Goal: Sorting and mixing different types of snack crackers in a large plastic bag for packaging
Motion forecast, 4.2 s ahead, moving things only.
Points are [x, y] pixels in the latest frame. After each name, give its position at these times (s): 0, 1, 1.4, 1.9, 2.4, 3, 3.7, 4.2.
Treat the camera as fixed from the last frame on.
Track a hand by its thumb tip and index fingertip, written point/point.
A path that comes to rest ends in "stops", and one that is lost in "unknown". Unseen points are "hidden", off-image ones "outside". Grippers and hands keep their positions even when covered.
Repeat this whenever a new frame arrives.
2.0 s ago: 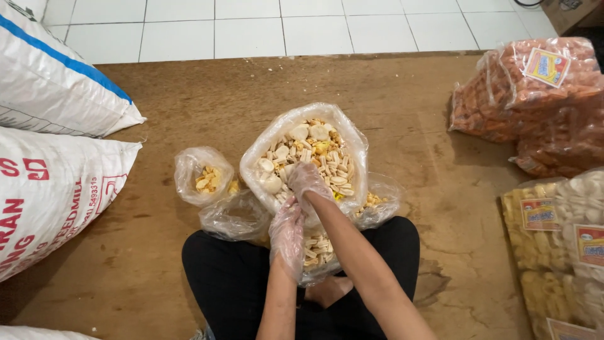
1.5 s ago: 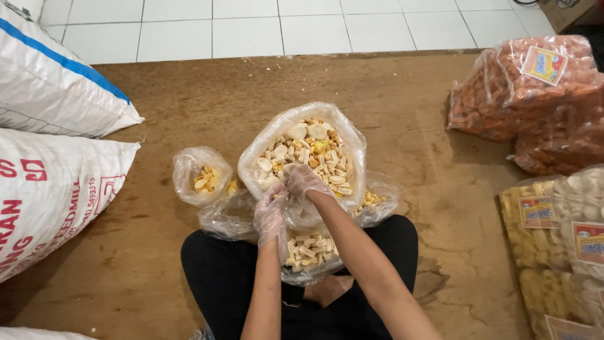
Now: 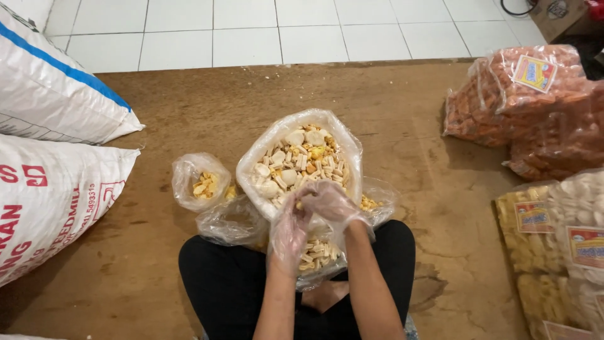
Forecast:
left hand: [296, 194]/[303, 185] [291, 203]/[292, 191] [300, 206]/[298, 191] [302, 206]/[301, 197] [288, 211]/[295, 199] [310, 213]/[309, 200] [294, 215]/[296, 199] [314, 214]/[308, 211]
right hand: [296, 204]/[294, 206] [392, 198]/[387, 193] [349, 200]/[361, 180] [305, 209]/[305, 196] [381, 204]/[379, 193] [323, 209]/[318, 203] [341, 209]/[343, 190] [316, 214]/[314, 204]

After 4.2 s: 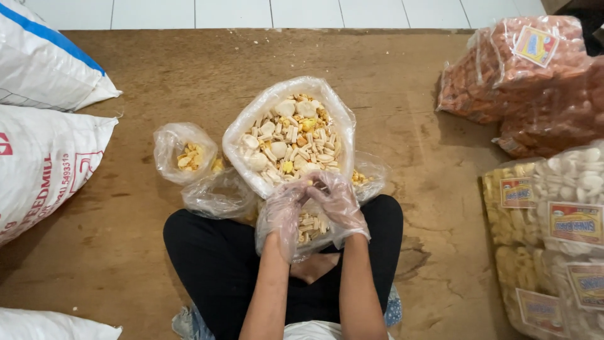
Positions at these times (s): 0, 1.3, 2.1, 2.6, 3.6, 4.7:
handful of small yellow crackers: hidden hidden hidden hidden [319, 149] [305, 183]
left hand: [307, 187]/[301, 184] [261, 178]/[268, 174] [260, 135]/[258, 140] [266, 139]/[262, 140] [266, 145]/[268, 148] [301, 176]/[306, 171]
right hand: [308, 187]/[306, 177] [304, 135]/[303, 133] [290, 126]/[284, 121] [292, 129]/[287, 120] [322, 140]/[319, 142] [319, 180]/[308, 170]

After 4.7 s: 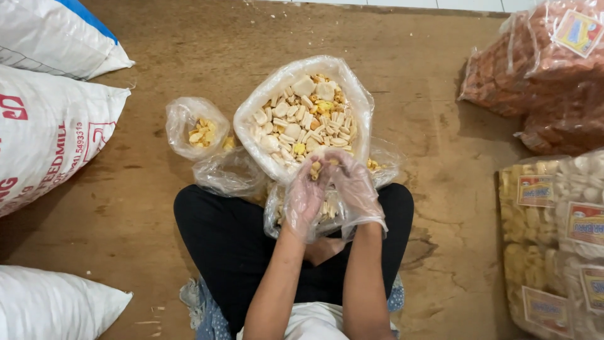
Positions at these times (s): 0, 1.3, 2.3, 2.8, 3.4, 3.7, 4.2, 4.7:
left hand: [312, 161]/[317, 157] [321, 166]/[318, 157] [325, 169]/[320, 161] [311, 171]/[318, 156] [318, 177]/[317, 162] [326, 171]/[318, 166] [313, 159]/[302, 156] [311, 167]/[303, 159]
right hand: [331, 167]/[320, 155] [339, 168]/[340, 158] [321, 174]/[326, 164] [356, 167]/[359, 157] [322, 181]/[320, 167] [322, 179]/[322, 166] [372, 162]/[379, 155] [322, 112]/[317, 102]

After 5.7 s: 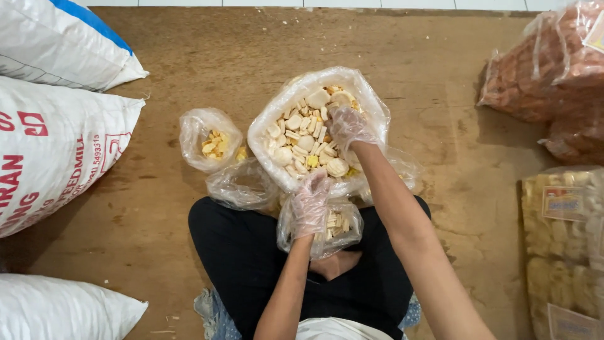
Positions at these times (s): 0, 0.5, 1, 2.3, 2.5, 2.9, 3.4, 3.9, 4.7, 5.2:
left hand: [330, 179]/[320, 172] [325, 177]/[320, 173] [305, 172]/[313, 168] [314, 172]/[315, 168] [314, 171]/[316, 167] [311, 169]/[314, 165] [306, 175]/[309, 170] [306, 175]/[314, 168] [317, 178]/[320, 170] [314, 180]/[317, 172]
right hand: [325, 117]/[323, 114] [325, 138]/[325, 137] [315, 179]/[308, 168] [331, 104]/[330, 102] [333, 104]/[331, 103] [334, 119]/[333, 118] [342, 137]/[340, 130] [332, 172]/[319, 158] [323, 203]/[322, 191] [392, 169]/[395, 161]

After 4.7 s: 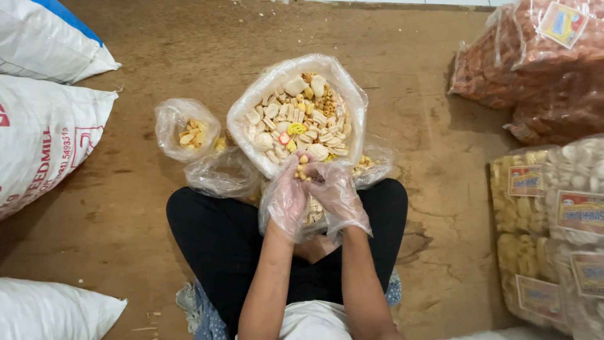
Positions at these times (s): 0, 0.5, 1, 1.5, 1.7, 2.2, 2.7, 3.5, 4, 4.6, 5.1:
handful of small yellow crackers: [302, 168] [297, 171] [308, 180] [300, 174] [302, 173] [305, 176] [299, 169] [293, 170] [290, 171] hidden hidden
left hand: [296, 159]/[299, 152] [293, 163]/[296, 154] [309, 166]/[306, 157] [301, 168]/[302, 153] [302, 169]/[302, 153] [305, 166]/[298, 153] [298, 169]/[294, 157] [307, 164]/[305, 154] [287, 162]/[295, 153] [299, 164]/[304, 155] [299, 173]/[300, 153]
right hand: [303, 183]/[302, 171] [369, 150]/[372, 143] [311, 172]/[309, 163] [367, 164]/[378, 150] [348, 165]/[357, 149] [302, 176]/[302, 166] [335, 170]/[339, 162] [303, 175]/[304, 161] [366, 161]/[369, 150] [304, 172]/[306, 160] [364, 159]/[368, 151]

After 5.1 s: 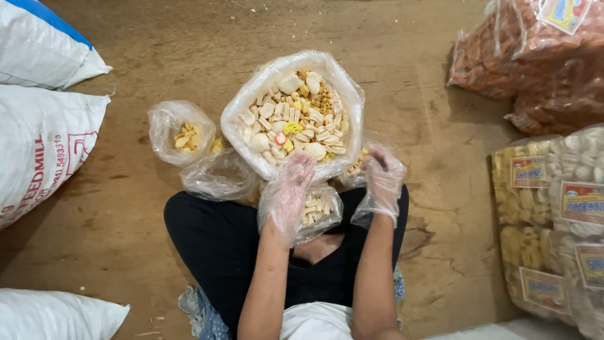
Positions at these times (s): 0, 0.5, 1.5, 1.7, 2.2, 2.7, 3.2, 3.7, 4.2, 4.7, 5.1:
handful of small yellow crackers: hidden hidden hidden hidden hidden hidden hidden [317, 109] [304, 130] [304, 132] [314, 136]
left hand: [296, 173]/[297, 152] [305, 172]/[301, 158] [279, 171]/[284, 154] [296, 139]/[296, 125] [312, 137]/[307, 122] [311, 139]/[307, 126] [311, 137]/[306, 125] [311, 140]/[294, 117] [303, 148]/[292, 133] [290, 151]/[284, 147] [296, 136]/[290, 126]
right hand: [362, 156]/[366, 148] [305, 178]/[307, 161] [344, 131]/[344, 121] [314, 109]/[307, 99] [304, 97]/[305, 89] [315, 105]/[323, 96] [316, 98]/[325, 97] [316, 99]/[315, 95] [302, 137]/[300, 122] [305, 137]/[304, 129] [308, 131]/[306, 123]

